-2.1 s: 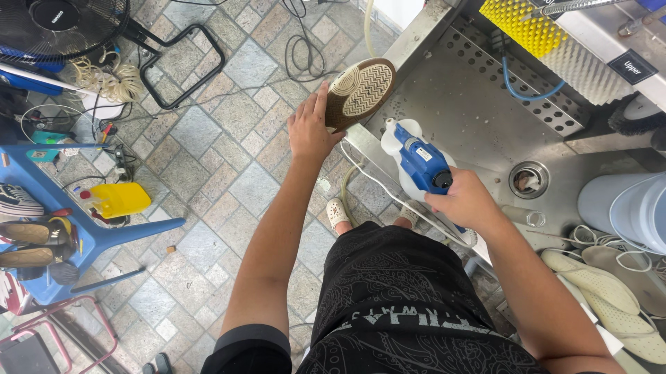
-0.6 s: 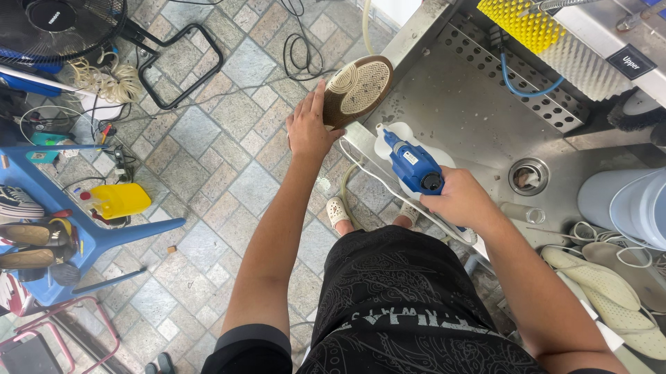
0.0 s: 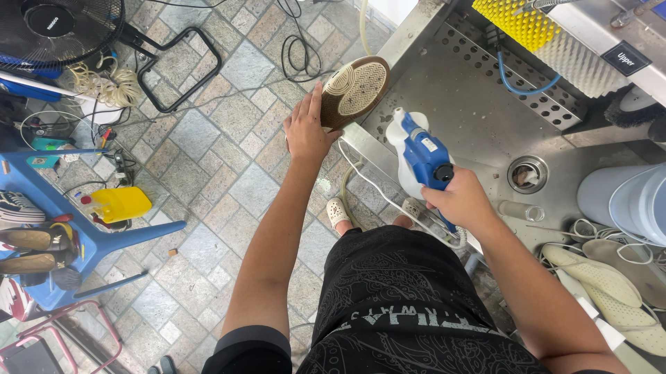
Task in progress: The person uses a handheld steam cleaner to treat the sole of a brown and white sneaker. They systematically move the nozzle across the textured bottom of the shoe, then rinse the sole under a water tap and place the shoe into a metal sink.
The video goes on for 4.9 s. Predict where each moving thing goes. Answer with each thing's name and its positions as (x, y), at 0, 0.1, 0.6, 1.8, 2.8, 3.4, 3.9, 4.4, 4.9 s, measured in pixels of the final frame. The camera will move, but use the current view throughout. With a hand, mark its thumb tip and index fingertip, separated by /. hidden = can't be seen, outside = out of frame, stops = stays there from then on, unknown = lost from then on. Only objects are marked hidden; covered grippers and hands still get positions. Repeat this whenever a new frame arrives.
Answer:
blue spray gun with white bottle: (424, 158) (433, 158) (444, 169) (431, 163) (434, 159) (422, 166) (416, 167) (414, 167) (410, 169)

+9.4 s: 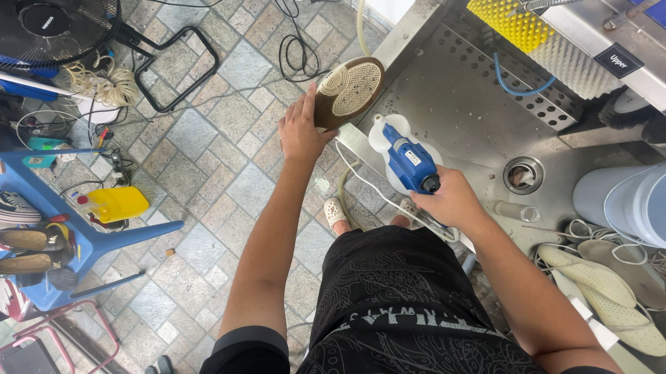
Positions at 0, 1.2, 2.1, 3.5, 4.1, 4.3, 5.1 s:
blue spray gun with white bottle: (409, 163) (411, 176) (403, 172) (409, 164) (423, 159) (428, 159) (423, 155)
left hand: (337, 138)/(311, 84) (322, 108)/(322, 81) (321, 110)/(319, 83) (322, 112)/(319, 85) (318, 110)/(317, 82) stops
right hand: (413, 194)/(415, 182) (410, 207)/(414, 196) (406, 204)/(413, 188) (412, 197)/(418, 188) (421, 192)/(427, 190) stops

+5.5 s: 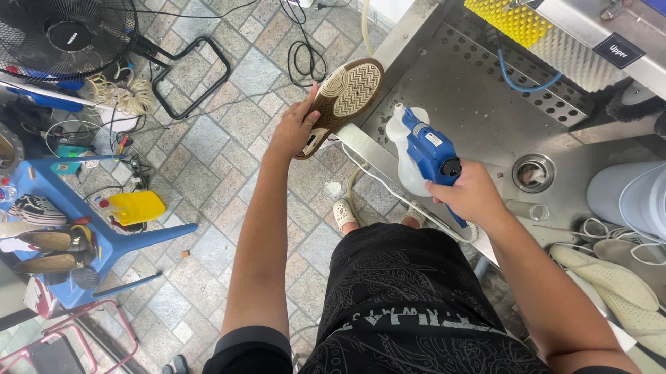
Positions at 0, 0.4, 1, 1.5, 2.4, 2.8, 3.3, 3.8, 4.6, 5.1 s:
blue spray gun with white bottle: (427, 152) (430, 144) (428, 143) (427, 144) (423, 143) (422, 140) (422, 140) (420, 142) (407, 154) (406, 157)
right hand: (429, 186)/(434, 184) (431, 179)/(436, 177) (429, 179)/(434, 183) (428, 179)/(432, 181) (425, 178)/(430, 178) (424, 175)/(428, 175) (423, 175)/(428, 173) (422, 177)/(427, 175) (411, 187)/(416, 179) (411, 190)/(415, 181)

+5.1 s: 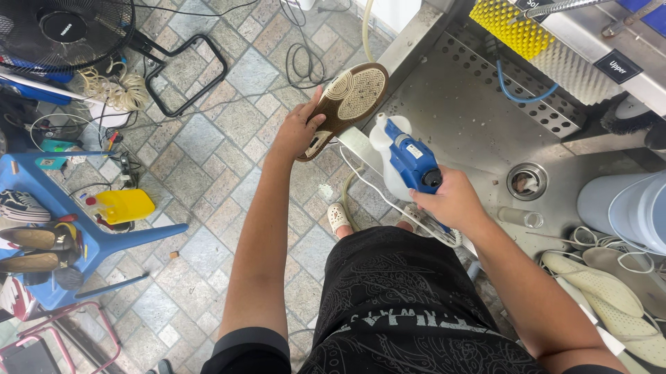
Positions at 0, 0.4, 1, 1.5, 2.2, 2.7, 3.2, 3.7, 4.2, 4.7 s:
blue spray gun with white bottle: (409, 160) (411, 167) (417, 168) (425, 170) (423, 167) (422, 166) (422, 160) (426, 141) (422, 135) (419, 133)
right hand: (413, 193)/(417, 184) (415, 200)/(418, 192) (419, 201)/(424, 194) (417, 199)/(420, 197) (416, 197)/(418, 197) (416, 196)/(418, 196) (415, 191)/(418, 189) (419, 169)/(420, 167) (417, 162)/(416, 160) (414, 161)/(414, 159)

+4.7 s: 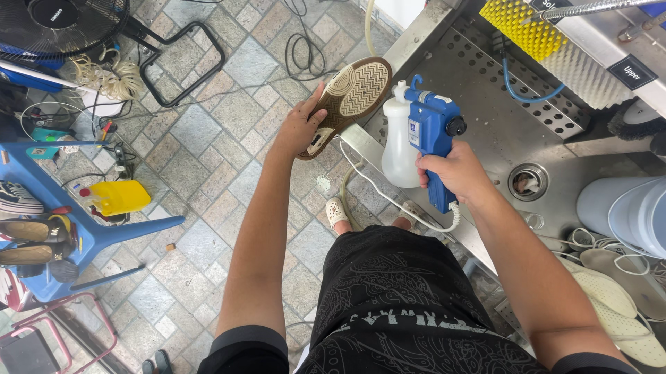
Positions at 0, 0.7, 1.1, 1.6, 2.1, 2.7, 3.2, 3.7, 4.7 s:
brown and white sneaker: (346, 105) (345, 105) (345, 105) (330, 94) (328, 73) (340, 115) (346, 116) (368, 115) (362, 99)
blue spray gun with white bottle: (425, 133) (423, 133) (422, 138) (427, 182) (446, 187) (447, 203) (448, 208) (459, 192) (442, 183)
left hand: (325, 112)/(321, 84) (325, 113)/(321, 84) (326, 112)/(321, 83) (315, 94)/(313, 84) (316, 99)/(320, 86) (352, 137)/(336, 131) (366, 138)/(337, 102) (374, 150)/(349, 101) (367, 133)/(338, 74)
right hand: (419, 161)/(419, 159) (417, 160)/(418, 160) (416, 166)/(417, 162) (425, 216)/(428, 204) (439, 220)/(439, 200) (430, 228)/(438, 218) (431, 231)/(434, 219) (443, 220)/(449, 216) (434, 215)/(435, 209)

